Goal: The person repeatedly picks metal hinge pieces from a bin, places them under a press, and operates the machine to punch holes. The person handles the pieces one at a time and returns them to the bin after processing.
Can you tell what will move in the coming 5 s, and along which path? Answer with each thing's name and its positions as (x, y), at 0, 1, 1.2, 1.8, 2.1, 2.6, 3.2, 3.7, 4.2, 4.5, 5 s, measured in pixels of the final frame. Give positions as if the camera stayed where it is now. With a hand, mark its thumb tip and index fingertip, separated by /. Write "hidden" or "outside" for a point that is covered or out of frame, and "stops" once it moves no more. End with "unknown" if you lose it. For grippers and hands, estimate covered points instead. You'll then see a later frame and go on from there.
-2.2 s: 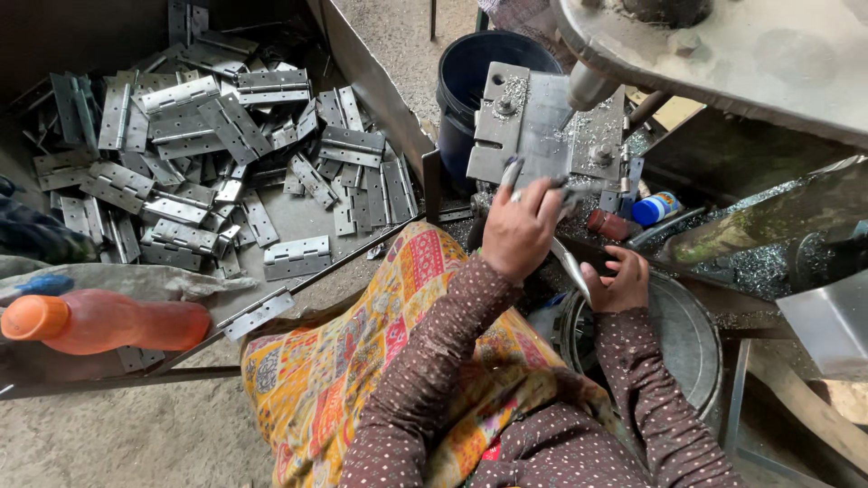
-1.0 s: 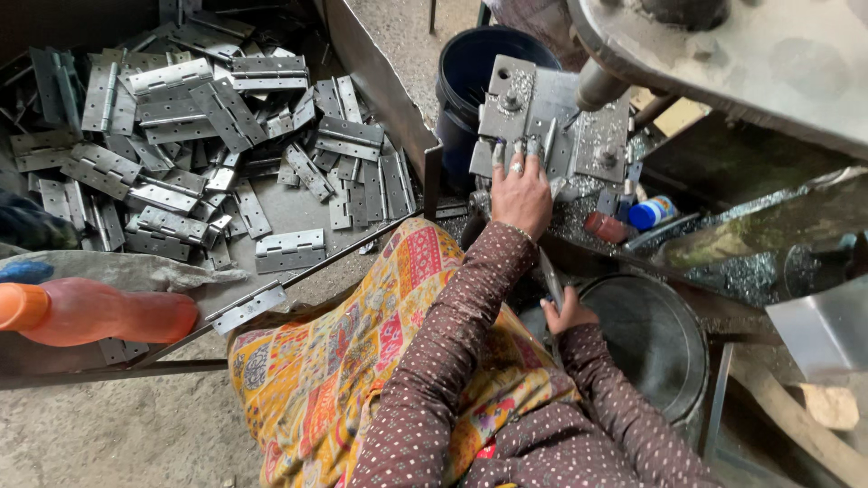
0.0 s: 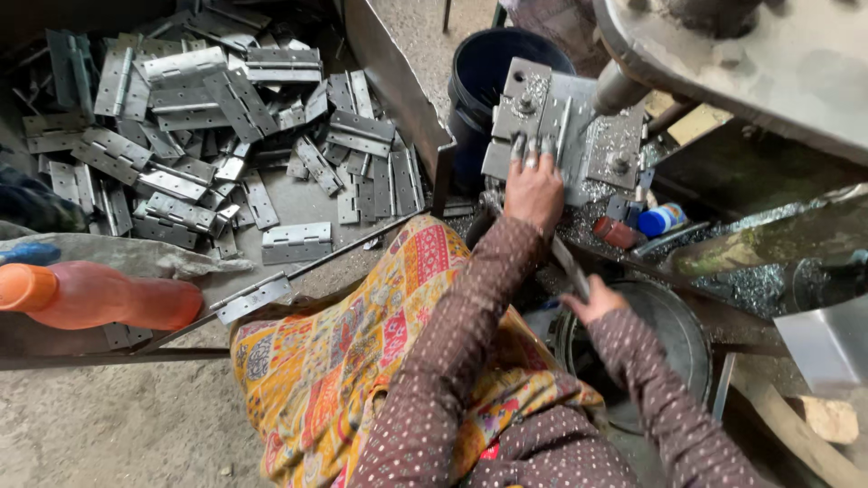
steel hinge: (564, 130) (577, 95) (578, 87) (578, 87) (578, 87) (578, 87) (578, 87) (578, 87) (578, 87) hidden hidden
steel hinge: hidden hidden hidden hidden hidden (321, 199) (554, 174) (568, 154) (569, 145) (565, 141) (566, 135)
metal machine lever: (571, 268) (561, 282) (572, 269) (608, 240) (613, 243) (598, 249) (578, 271) (574, 268) (561, 283) (574, 264) (565, 275)
left hand: (551, 174)/(546, 163) (565, 158)/(559, 154) (539, 177)/(541, 161) (243, 145)/(225, 122) (244, 136)/(228, 123) (303, 213)/(287, 198) (528, 195)/(518, 175) (571, 195)/(558, 179) (554, 195)/(550, 177) (555, 184)/(550, 173) (552, 185)/(548, 177)
right hand: (551, 304)/(574, 296) (553, 300)/(575, 289) (559, 296)/(572, 286) (597, 273)/(613, 272) (603, 275)/(620, 279) (591, 279)/(609, 283) (568, 292)/(592, 288) (567, 293)/(590, 283) (552, 299)/(572, 293) (557, 296)/(582, 290) (553, 299)/(571, 293)

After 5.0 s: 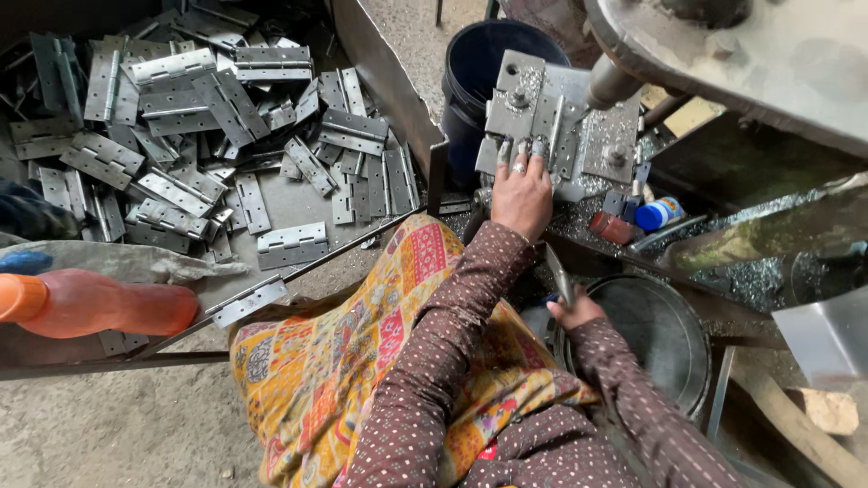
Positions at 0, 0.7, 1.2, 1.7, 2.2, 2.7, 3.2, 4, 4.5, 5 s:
steel hinge: (555, 129) (565, 105) (566, 94) (556, 191) (543, 150) (515, 141) (536, 157) (557, 145) (558, 127) (563, 118)
left hand: (541, 182)/(537, 173) (550, 159)/(548, 156) (547, 143)/(546, 143) (555, 232)/(555, 215) (535, 150)/(529, 151) (533, 157)/(522, 130) (547, 193)/(516, 174) (546, 190)/(541, 175) (549, 167)/(542, 158) (551, 169)/(546, 163)
right hand: (546, 299)/(565, 292) (550, 298)/(573, 289) (548, 299)/(567, 293) (582, 275)/(621, 251) (582, 272)/(619, 250) (582, 277)/(613, 255) (581, 277)/(609, 256) (544, 300)/(566, 285) (549, 297)/(572, 285) (549, 300)/(572, 291)

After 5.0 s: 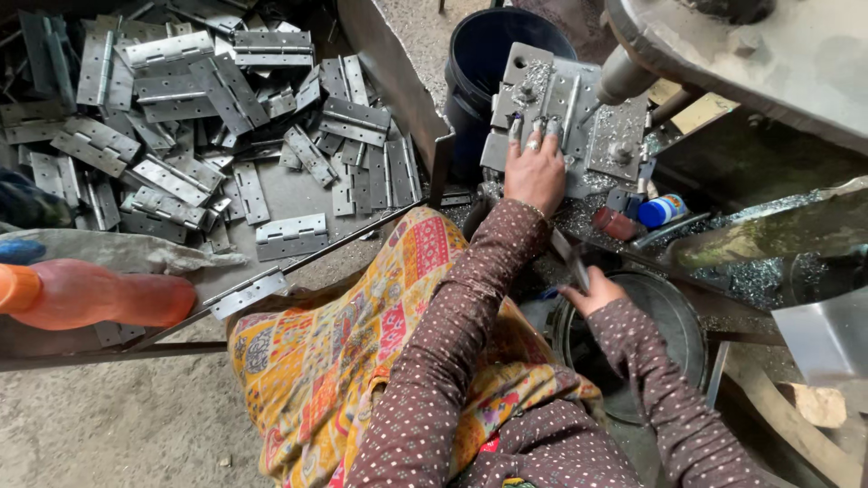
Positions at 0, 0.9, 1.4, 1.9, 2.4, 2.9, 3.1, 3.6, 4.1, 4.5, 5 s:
steel hinge: (568, 111) (575, 89) (584, 71) stops
steel hinge: (171, 179) (171, 179) (171, 179) (171, 179) (171, 179) (172, 156) (177, 156) (433, 154) (571, 185) (577, 143) (572, 140)
metal machine lever: (570, 260) (558, 276) (602, 239) (617, 236) (609, 243) (611, 241) (609, 242) (582, 260) (582, 264) (574, 257) (569, 260)
left hand: (556, 164)/(550, 157) (561, 147)/(552, 145) (358, 197)/(338, 181) (212, 160)/(200, 147) (227, 170)/(223, 167) (221, 156)/(213, 146) (212, 166)/(203, 159) (403, 198)/(407, 176) (578, 234)/(589, 214) (572, 197)/(581, 163) (556, 182)/(553, 170)
right hand: (548, 295)/(572, 287) (546, 296)/(572, 281) (594, 259)/(616, 250) (606, 256)/(632, 246) (601, 264)/(624, 251) (605, 266)/(628, 255) (602, 264)/(624, 252) (576, 281)/(596, 264) (570, 281)/(590, 273) (567, 282)/(591, 266) (562, 291)/(586, 278)

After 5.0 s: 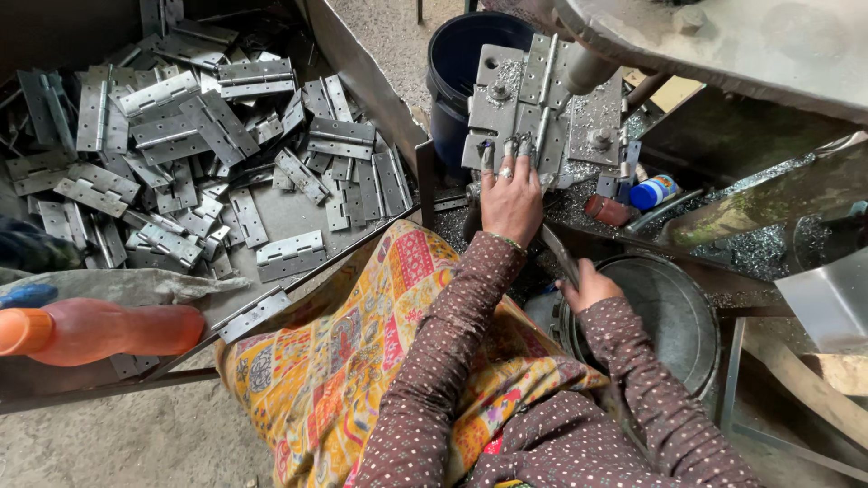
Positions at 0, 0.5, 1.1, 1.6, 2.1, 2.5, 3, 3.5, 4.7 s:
steel hinge: (540, 140) (538, 123) (538, 118) (544, 99) (545, 86) (539, 163) (533, 139) (512, 137) (541, 132)
metal machine lever: (560, 256) (562, 250) (560, 256) (554, 261) (549, 271) (558, 251) stops
left hand: (530, 182)/(526, 170) (533, 168)/(526, 154) (531, 170)/(528, 162) (530, 158)/(529, 146) (529, 133)/(527, 130) (535, 216)/(533, 198) (518, 158)/(513, 147) (529, 162)/(530, 132) (533, 177)/(529, 163)
right hand: (556, 287)/(578, 272) (550, 289)/(575, 279) (544, 290)/(570, 278) (547, 289)/(572, 275) (544, 286)/(564, 278) (569, 267)/(593, 249) (570, 264)/(591, 248) (569, 267)/(590, 251) (545, 291)/(570, 278)

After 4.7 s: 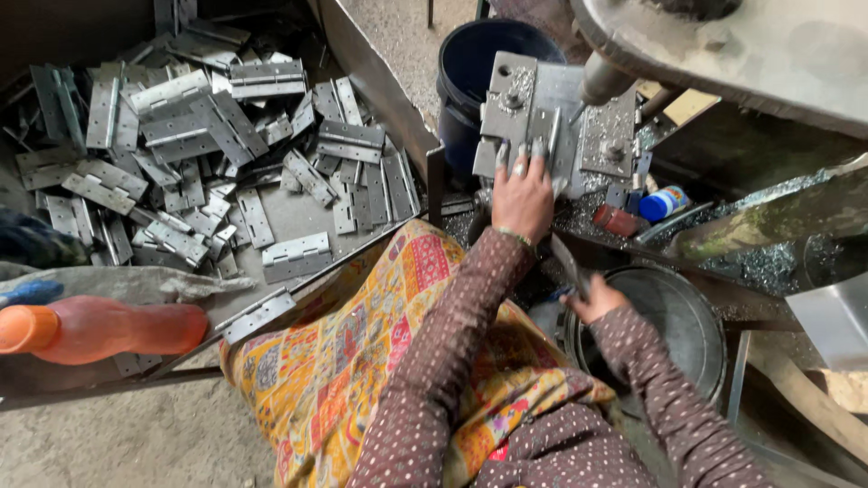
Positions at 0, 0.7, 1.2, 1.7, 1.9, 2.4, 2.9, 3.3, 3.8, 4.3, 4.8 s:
steel hinge: (552, 140) (556, 119) (557, 111) (567, 84) stops
steel hinge: (384, 191) (384, 191) (384, 191) (384, 191) (384, 191) (384, 191) (380, 172) (378, 167) (355, 178) (432, 147) (435, 147)
metal machine lever: (568, 266) (574, 262) (567, 269) (568, 273) (580, 260) (601, 249) (599, 252) (596, 253) (593, 253) (583, 256) (580, 255)
left hand: (544, 185)/(539, 170) (547, 175)/(544, 161) (546, 171)/(543, 163) (552, 167)/(550, 161) (488, 185)/(478, 162) (391, 182)/(378, 168) (396, 188)/(375, 168) (405, 182)/(374, 165) (352, 195)/(330, 182) (408, 169)/(395, 140) (410, 172)/(397, 141)
right hand: (551, 299)/(577, 287) (550, 297)/(575, 288) (553, 295)/(580, 286) (550, 293)/(569, 286) (569, 289)/(588, 284) (594, 278)/(614, 280) (590, 280)/(611, 280) (590, 281)/(609, 282) (584, 284)/(604, 281) (576, 282)/(599, 280) (573, 283)/(598, 277)

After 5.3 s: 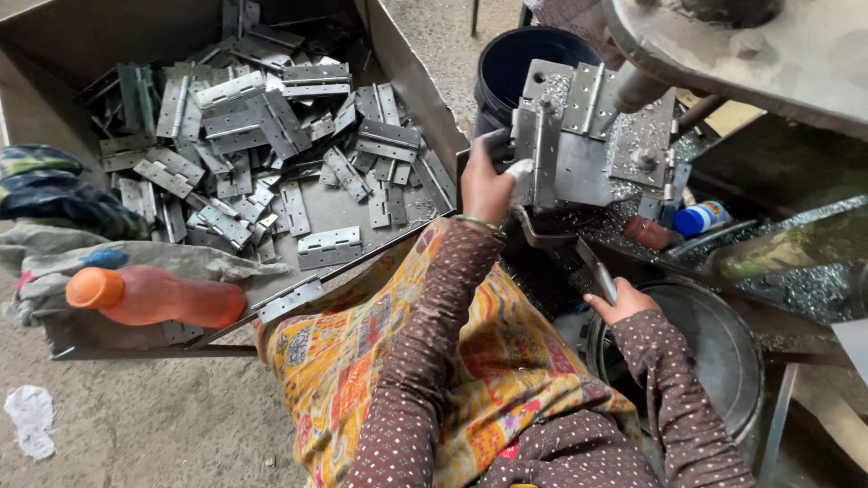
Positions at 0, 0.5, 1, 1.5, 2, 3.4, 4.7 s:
steel hinge: (537, 157) (581, 170) (583, 149) (584, 135) (585, 128) (586, 176) (586, 152)
metal machine lever: (597, 271) (595, 267) (583, 286) (597, 271) stops
left hand: (510, 167)/(495, 135) (583, 215)/(559, 199) (569, 196)/(564, 180) (579, 174)/(566, 157) (576, 173)/(572, 166) (575, 225)/(574, 209) (578, 192)/(573, 174)
right hand: (588, 297)/(615, 293) (587, 298)/(620, 291) (577, 302)/(599, 299) (579, 304)/(606, 296) (579, 307)/(605, 299) (616, 282)/(639, 262) (604, 289)/(627, 271)

